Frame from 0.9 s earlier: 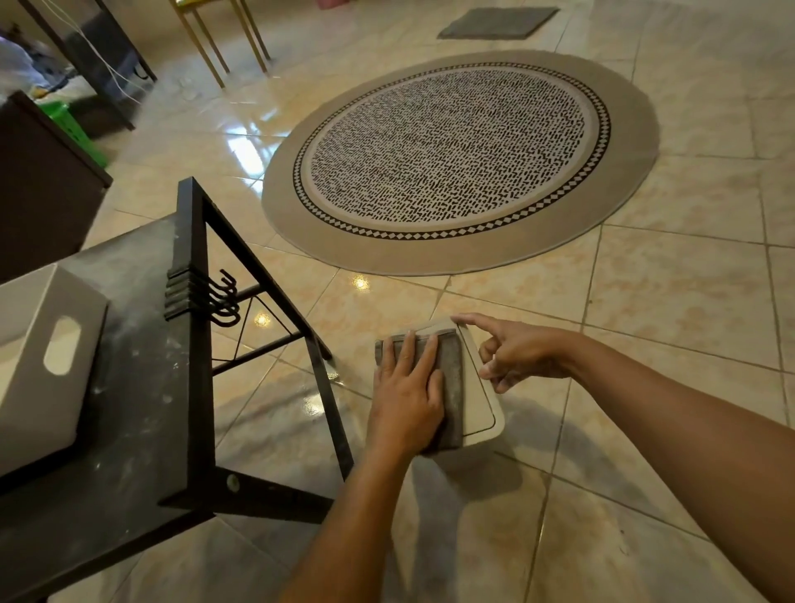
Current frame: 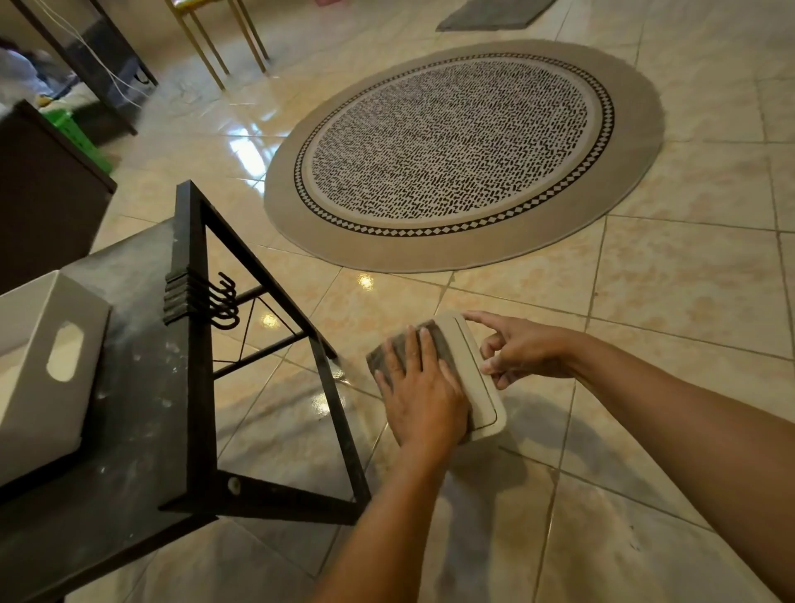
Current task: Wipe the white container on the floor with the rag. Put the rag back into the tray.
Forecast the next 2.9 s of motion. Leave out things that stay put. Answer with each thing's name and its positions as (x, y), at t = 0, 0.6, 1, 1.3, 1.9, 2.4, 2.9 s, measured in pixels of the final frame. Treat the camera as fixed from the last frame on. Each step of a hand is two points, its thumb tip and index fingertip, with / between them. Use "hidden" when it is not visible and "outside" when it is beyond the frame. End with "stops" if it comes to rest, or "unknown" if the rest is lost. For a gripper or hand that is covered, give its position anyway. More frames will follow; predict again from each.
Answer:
folded gray rag: (420, 379) (427, 377) (403, 375) (386, 360) (148, 228) outside outside
left hand: (445, 361)/(419, 327) (417, 362)/(404, 382) (388, 357)/(357, 360) (375, 335)/(352, 334) (110, 160)/(52, 153) outside outside
right hand: (484, 370)/(461, 310) (485, 369)/(458, 312) (485, 369)/(459, 313) (482, 370)/(462, 313) (223, 177)/(230, 76) outside outside

